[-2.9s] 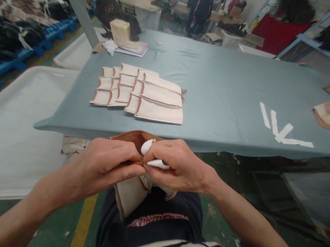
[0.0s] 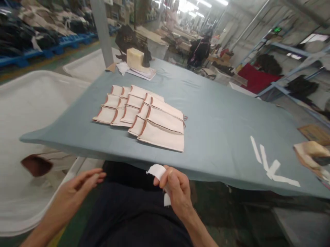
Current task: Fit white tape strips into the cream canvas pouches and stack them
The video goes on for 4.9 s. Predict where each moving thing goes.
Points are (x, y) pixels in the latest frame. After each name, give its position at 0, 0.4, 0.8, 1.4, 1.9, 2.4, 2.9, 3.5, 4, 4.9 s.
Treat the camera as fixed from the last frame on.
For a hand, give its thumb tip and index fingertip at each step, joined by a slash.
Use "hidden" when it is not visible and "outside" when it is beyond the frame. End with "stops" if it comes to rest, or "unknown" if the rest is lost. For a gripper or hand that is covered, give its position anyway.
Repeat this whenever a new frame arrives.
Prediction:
cream canvas pouch with brown lining: (41, 167) (51, 173) stops
white tape strip: (161, 177) (164, 179) (171, 187) (170, 179) (183, 157) (179, 150) (189, 156) (210, 163) (236, 182) (184, 188)
cream canvas pouch with brown lining: (168, 108) (168, 108) (168, 108) (168, 108) (168, 108) (169, 107) (172, 124) (182, 175) (186, 191) (172, 199)
left hand: (109, 173)/(112, 173) (171, 183)/(170, 182) (171, 182)/(171, 184) (165, 179)/(172, 175) (147, 135)/(142, 130) (157, 102)/(153, 99) unknown
right hand: (168, 171)/(159, 193) (177, 199)/(164, 208) (176, 189)/(175, 178) (172, 171)/(161, 182) (186, 146)/(178, 156) (180, 149)/(174, 153) (192, 155)/(184, 160) (214, 162)/(200, 164) (234, 187)/(220, 186) (184, 190)/(179, 193)

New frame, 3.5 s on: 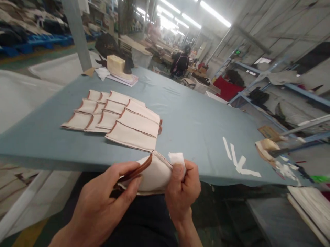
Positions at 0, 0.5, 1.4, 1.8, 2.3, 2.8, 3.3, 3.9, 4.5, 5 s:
white tape strip: (177, 162) (195, 176) (156, 189) (153, 195) (151, 190) (151, 194) (149, 193) (152, 200) (151, 192) (151, 194)
cream canvas pouch with brown lining: (152, 176) (155, 190) (144, 202) (138, 197) (137, 197) (136, 194) (135, 200) (136, 205) (135, 196) (135, 199)
left hand: (138, 175)/(141, 167) (121, 193)/(127, 194) (135, 193)/(135, 201) (130, 198)/(131, 208) (139, 200)/(141, 203) (144, 202)/(143, 208) (137, 202)/(141, 207) (139, 198)/(140, 207) (138, 193)/(140, 200) (134, 193)/(138, 203)
right hand: (179, 160)/(171, 164) (191, 179)/(185, 182) (155, 191)/(151, 195) (155, 196)/(152, 205) (144, 194)/(144, 195) (138, 204)/(143, 195) (137, 197)/(140, 193) (141, 196)/(137, 195) (143, 190)/(143, 186) (139, 191)/(142, 189)

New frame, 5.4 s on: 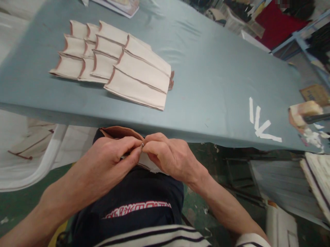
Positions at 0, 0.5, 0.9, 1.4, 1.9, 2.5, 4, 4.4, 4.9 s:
white tape strip: (152, 163) (160, 144) (161, 145) (164, 147) (158, 165) (156, 172) (140, 150) (149, 137) (150, 124)
cream canvas pouch with brown lining: (139, 151) (140, 149) (141, 151) (141, 157) (145, 160) (140, 163) (137, 175) (134, 159) (133, 156)
left hand: (140, 147)/(139, 163) (139, 141)/(145, 147) (137, 141)/(143, 148) (141, 146)/(145, 153) (136, 150)/(134, 160) (127, 148)/(127, 158) (124, 165)/(113, 178) (117, 143)/(114, 157) (123, 146)/(123, 162)
right hand: (147, 149)/(139, 152) (147, 138)/(152, 138) (145, 139)/(152, 139) (148, 138)/(157, 139) (145, 144)/(145, 146) (136, 141)/(131, 150) (131, 161)/(137, 163) (114, 131)/(134, 135) (117, 96)/(132, 110)

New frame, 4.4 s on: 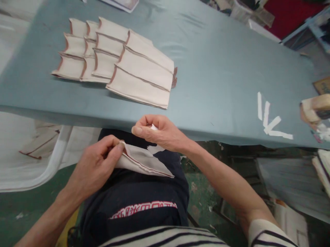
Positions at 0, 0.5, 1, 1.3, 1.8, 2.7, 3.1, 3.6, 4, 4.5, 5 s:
white tape strip: (155, 139) (156, 125) (141, 123) (145, 140) (148, 143) (147, 146) (148, 156) (149, 157) (149, 155) (157, 158) (161, 152)
cream canvas pouch with brown lining: (139, 160) (138, 158) (138, 152) (145, 167) (146, 164) (140, 162) (138, 163) (138, 163) (139, 164) (141, 164) (141, 166)
left hand: (122, 144)/(119, 158) (128, 148)/(128, 163) (143, 148)/(152, 158) (145, 158)/(150, 174) (147, 158)/(150, 172) (151, 166)/(154, 181) (147, 164)/(155, 176) (150, 163)/(154, 178) (150, 164)/(153, 178) (152, 162)/(153, 176) (155, 168)/(156, 181)
right hand: (119, 134)/(139, 136) (121, 97)/(137, 111) (91, 124)/(113, 117) (126, 79)/(139, 102) (149, 134)/(150, 155) (138, 137)/(142, 140) (143, 153)/(135, 157) (143, 154)/(138, 158) (149, 147)/(146, 152) (157, 148)/(153, 154) (166, 138)/(164, 149)

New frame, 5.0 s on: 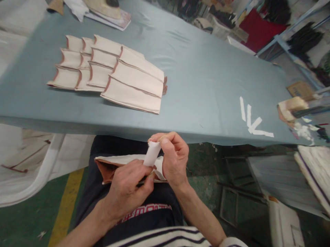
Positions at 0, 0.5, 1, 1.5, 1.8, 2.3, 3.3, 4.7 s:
white tape strip: (152, 153) (145, 163) (146, 162) (147, 163) (146, 160) (144, 165) (141, 159) (138, 153)
cream canvas pouch with brown lining: (134, 168) (138, 172) (138, 169) (138, 170) (136, 170) (134, 171) (122, 154) (130, 163)
left hand: (147, 169)/(149, 181) (147, 174)/(150, 186) (148, 174)/(150, 183) (147, 174)/(151, 185) (148, 175)/(151, 186) (147, 175)/(153, 182) (124, 141)/(123, 151) (135, 148)/(123, 165)
right hand: (156, 139)/(154, 149) (173, 137)/(173, 143) (158, 155)/(153, 150) (154, 158)/(150, 170) (146, 161)/(145, 165) (142, 166)/(142, 168) (134, 153)/(137, 157) (124, 149)/(138, 153)

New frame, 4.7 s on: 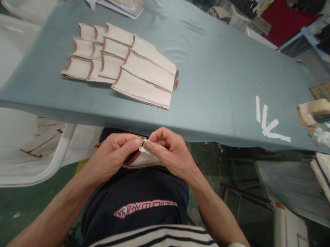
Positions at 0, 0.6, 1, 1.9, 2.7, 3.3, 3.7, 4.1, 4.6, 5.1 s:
white tape strip: (148, 147) (148, 143) (150, 145) (148, 147) (149, 150) (145, 154) (150, 162) (146, 172) (143, 171) (152, 172)
cream canvas pouch with brown lining: (140, 156) (140, 155) (140, 155) (141, 156) (143, 154) (143, 154) (151, 168) (144, 171) (142, 171) (145, 170)
left hand: (145, 142)/(132, 157) (143, 139)/(130, 155) (142, 149)/(140, 153) (142, 148)/(142, 152) (143, 149)/(143, 153) (141, 153)/(144, 159) (141, 145)/(146, 152) (133, 148)/(137, 162) (128, 149)/(132, 159) (132, 148)/(134, 157)
right hand: (136, 142)/(148, 147) (134, 138)/(146, 145) (134, 141)/(146, 147) (135, 146)/(146, 145) (137, 143)/(147, 146) (138, 138)/(138, 145) (143, 141)/(138, 129) (140, 149)/(147, 147) (143, 145)/(149, 150) (149, 140)/(148, 145)

